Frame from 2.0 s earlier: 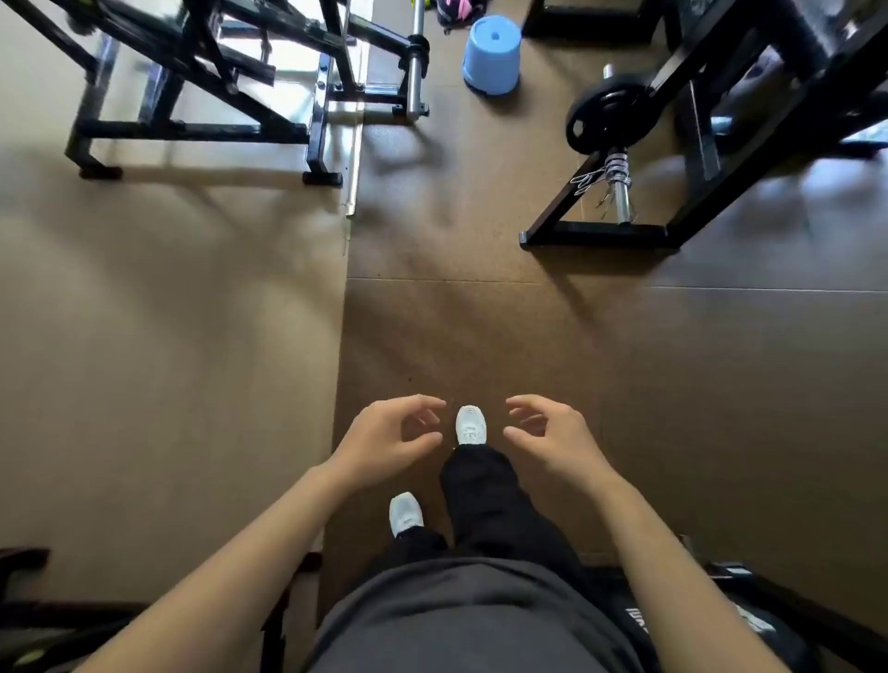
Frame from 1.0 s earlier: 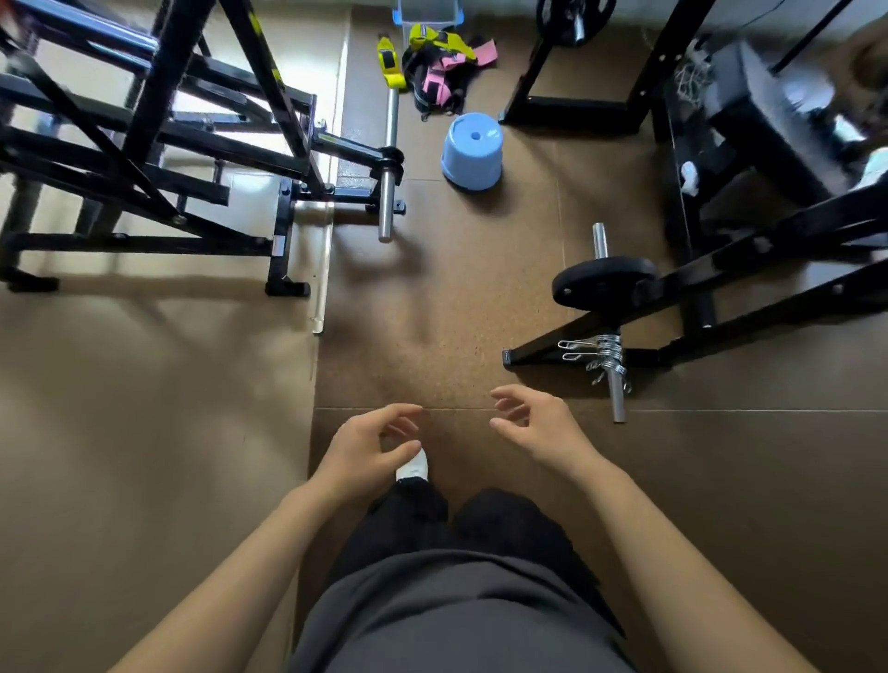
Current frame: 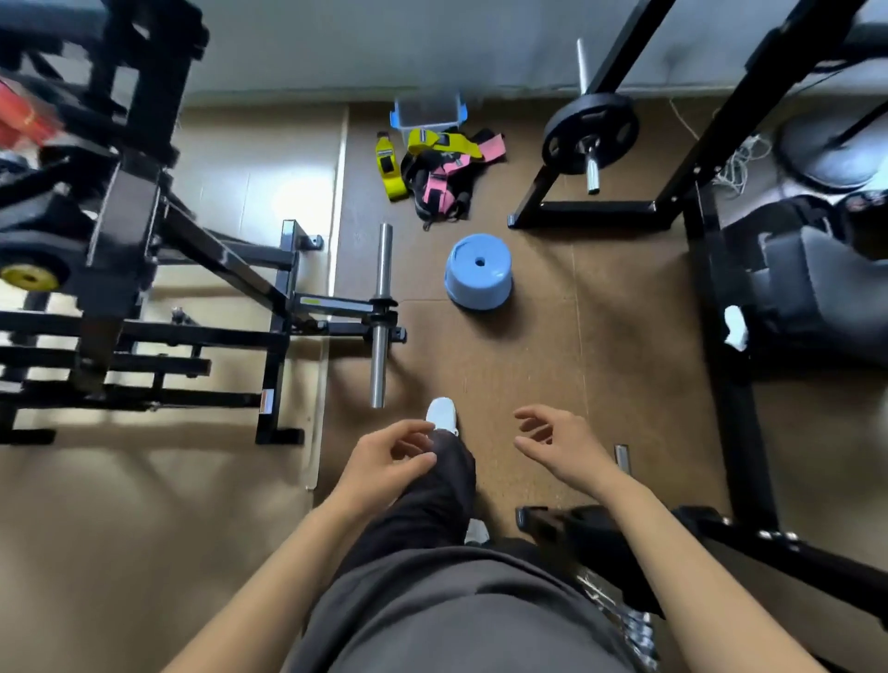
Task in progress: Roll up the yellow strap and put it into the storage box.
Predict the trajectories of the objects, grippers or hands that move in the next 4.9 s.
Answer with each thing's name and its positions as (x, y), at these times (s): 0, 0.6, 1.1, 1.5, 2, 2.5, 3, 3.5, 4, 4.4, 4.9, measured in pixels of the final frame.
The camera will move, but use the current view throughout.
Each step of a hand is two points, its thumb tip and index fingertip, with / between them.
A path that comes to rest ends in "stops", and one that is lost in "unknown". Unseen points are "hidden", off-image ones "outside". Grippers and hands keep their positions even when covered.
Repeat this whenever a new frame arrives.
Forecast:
left hand: (431, 461)/(438, 433) (447, 198)/(449, 191) (443, 99)/(443, 89) outside outside outside (427, 122)/(426, 122) (437, 149)/(434, 142) (434, 120)/(435, 116) (434, 108)/(439, 109) (422, 118)/(427, 116)
right hand: (515, 439)/(514, 415) (532, 203)/(529, 187) (522, 82)/(518, 76) outside outside (456, 10)/(455, 14) (444, 134)/(449, 132) (443, 147)/(444, 142) (441, 115)/(440, 113) (441, 96)/(441, 93) (451, 92)/(448, 89)

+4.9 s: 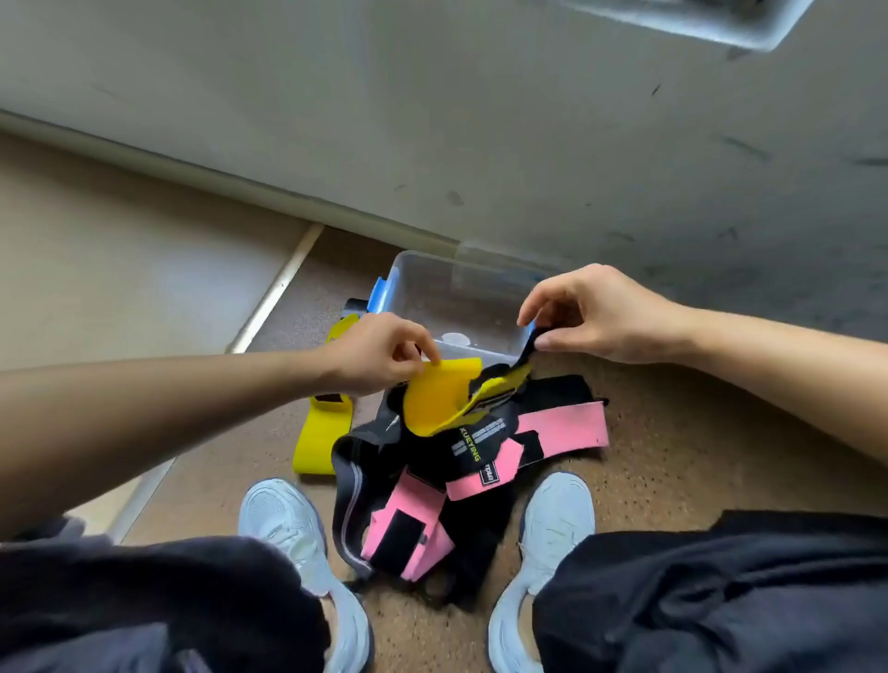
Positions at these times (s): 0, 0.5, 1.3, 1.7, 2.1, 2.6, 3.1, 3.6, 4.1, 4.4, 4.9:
yellow wrist strap: (461, 394) (486, 353) (520, 278) (539, 283) (544, 278) (569, 297) (561, 358) (496, 402) (507, 365) (563, 371) (577, 367)
yellow wrist strap: (325, 413) (325, 413) (325, 413) (325, 413) (325, 413) (325, 413) (325, 413) (329, 396) (337, 338) (369, 311) (471, 286)
black strap with grey stripes: (354, 493) (354, 493) (405, 476) (438, 477) (432, 473) (412, 508) (354, 514) stops
left hand: (420, 365)/(435, 366) (489, 302)/(486, 305) (474, 364)/(443, 339) (505, 368)/(478, 344) (510, 388)/(493, 346) (413, 425)/(425, 411) (379, 382)/(381, 374) (343, 380)/(311, 388) (340, 333)/(351, 322) (370, 300)/(403, 284) (419, 183)/(400, 218)
right hand: (534, 344)/(524, 332) (529, 259)/(528, 243) (546, 211)/(542, 212) (558, 204)/(556, 202) (567, 202)/(591, 169) (625, 212)/(630, 192) (560, 298)/(552, 283) (490, 350)/(479, 339) (501, 299)/(498, 293) (480, 284)/(466, 253) (508, 224)/(497, 227)

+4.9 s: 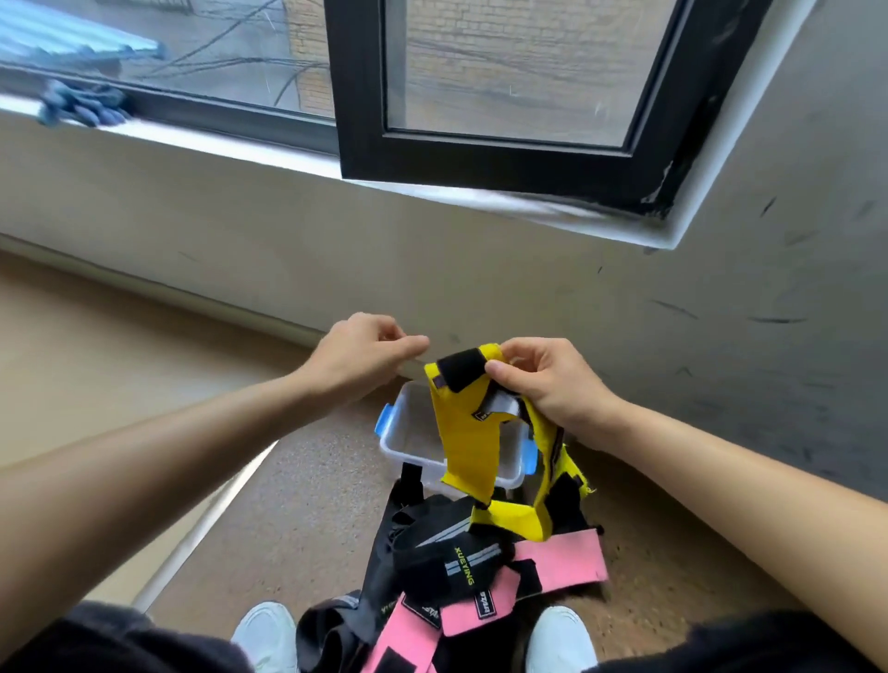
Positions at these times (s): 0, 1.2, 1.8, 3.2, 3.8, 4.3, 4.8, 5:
yellow wrist strap: (552, 479) (495, 417) (496, 411) (490, 429) (530, 460) (577, 465) (574, 512) (544, 537)
yellow wrist strap: (465, 409) (451, 314) (455, 297) (488, 294) (492, 436) (482, 427) (481, 467) (474, 463)
left hand: (426, 336)/(412, 358) (448, 330)/(447, 303) (463, 329)/(462, 299) (466, 330)/(460, 328) (460, 418)/(475, 405) (416, 429)/(394, 428) (394, 416)/(384, 407) (400, 380)/(402, 377)
right hand: (489, 364)/(482, 366) (506, 338)/(490, 306) (500, 327)/(493, 287) (480, 329)/(469, 335) (484, 412)/(484, 401) (526, 398)/(534, 381) (535, 425)/(544, 417) (507, 449)/(502, 430)

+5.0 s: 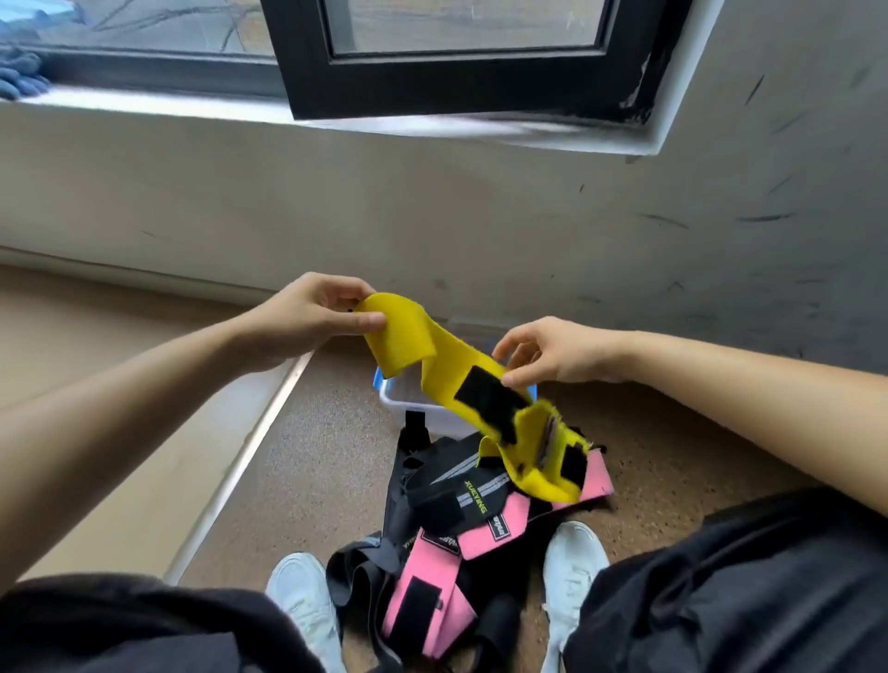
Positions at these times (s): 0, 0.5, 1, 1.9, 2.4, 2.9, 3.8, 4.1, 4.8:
yellow wrist strap: (544, 455) (487, 448) (516, 453) (517, 457) (509, 461) (505, 454) (504, 448) (518, 445) (511, 443)
yellow wrist strap: (444, 364) (440, 323) (464, 332) (455, 325) (453, 338) (454, 319) (446, 289) (449, 301) (450, 301)
left hand: (381, 321)/(384, 319) (417, 275)/(426, 276) (440, 306)/(449, 266) (407, 221)/(442, 257) (433, 268)/(446, 262) (426, 269)/(436, 232) (420, 248)/(418, 203) (420, 226)/(436, 249) (436, 270)/(426, 232)
right hand: (501, 380)/(495, 363) (434, 321)/(435, 281) (463, 270)/(446, 281) (462, 263)/(451, 259) (465, 282)/(449, 258) (461, 257)/(451, 253) (465, 224)/(446, 221) (463, 241)/(446, 222) (453, 250)/(444, 238)

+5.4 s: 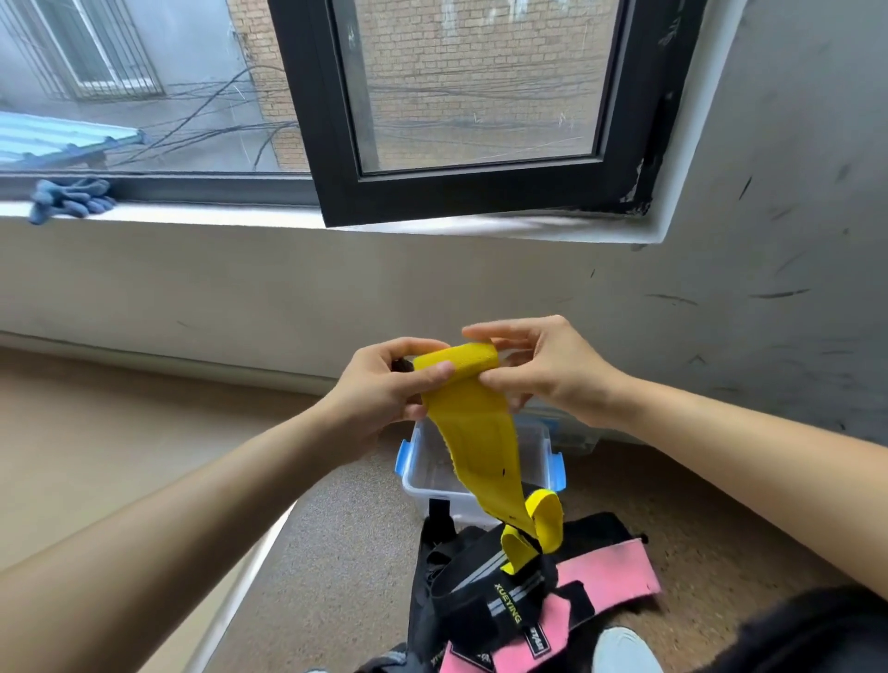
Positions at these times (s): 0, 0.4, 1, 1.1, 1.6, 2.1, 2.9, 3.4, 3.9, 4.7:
yellow wrist strap: (538, 525) (538, 512) (529, 537) (524, 536) (516, 535) (511, 539) (497, 544) (477, 523) (488, 476) (476, 435)
yellow wrist strap: (469, 413) (475, 392) (488, 404) (484, 396) (478, 392) (476, 401) (470, 371) (470, 378) stops
left hand: (452, 366)/(454, 354) (460, 363)/(450, 328) (470, 356)/(473, 347) (471, 360)/(467, 341) (469, 373)/(460, 328) (461, 339)/(471, 346) (470, 363)/(455, 332) (460, 355)/(461, 358) (475, 375)/(469, 336) (465, 382)/(455, 357)
right hand: (482, 376)/(465, 334) (486, 338)/(470, 335) (495, 362)/(479, 325) (491, 361)/(476, 318) (487, 347)/(472, 335) (487, 367)/(474, 331) (487, 350)/(469, 335) (487, 367)/(470, 326) (488, 341)/(467, 355) (481, 386)/(467, 344)

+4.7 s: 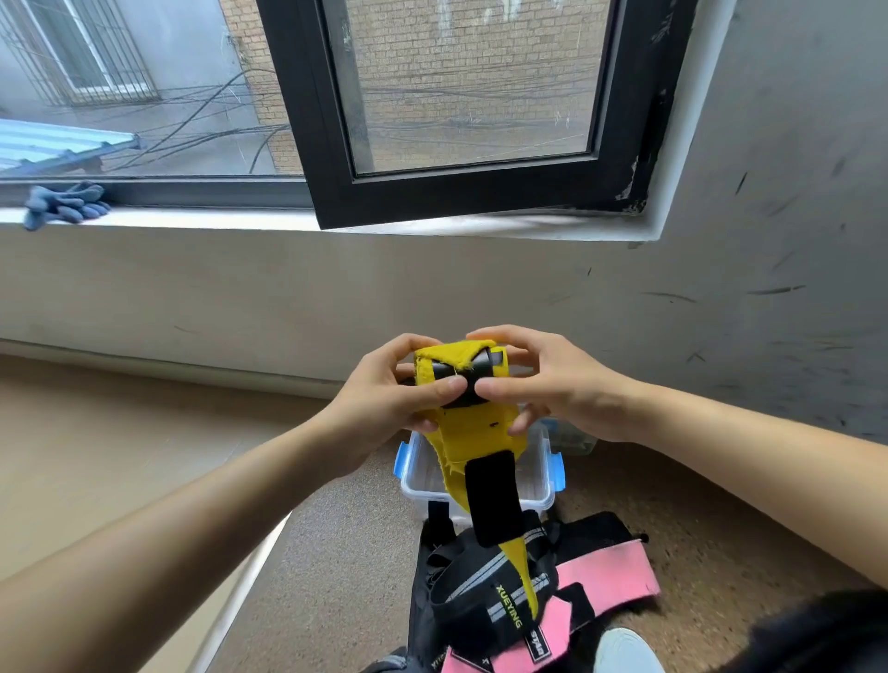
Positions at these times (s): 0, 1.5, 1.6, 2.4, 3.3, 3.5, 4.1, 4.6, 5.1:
yellow wrist strap: (472, 437) (473, 460) (472, 454) (461, 446) (467, 417) (461, 416) (470, 408) (457, 391) (472, 396)
left hand: (460, 384)/(451, 359) (464, 391)/(459, 341) (465, 394)/(459, 339) (457, 370)/(449, 365) (450, 352)/(462, 359) (452, 359)/(458, 349) (462, 381)/(461, 350) (451, 355)/(458, 350) (466, 391)/(457, 342)
right hand: (476, 388)/(462, 345) (483, 345)/(461, 360) (481, 350)/(464, 357) (471, 387)/(459, 354) (477, 393)/(474, 334) (472, 386)/(468, 339) (485, 352)/(471, 338) (474, 365)/(468, 320) (481, 347)/(466, 350)

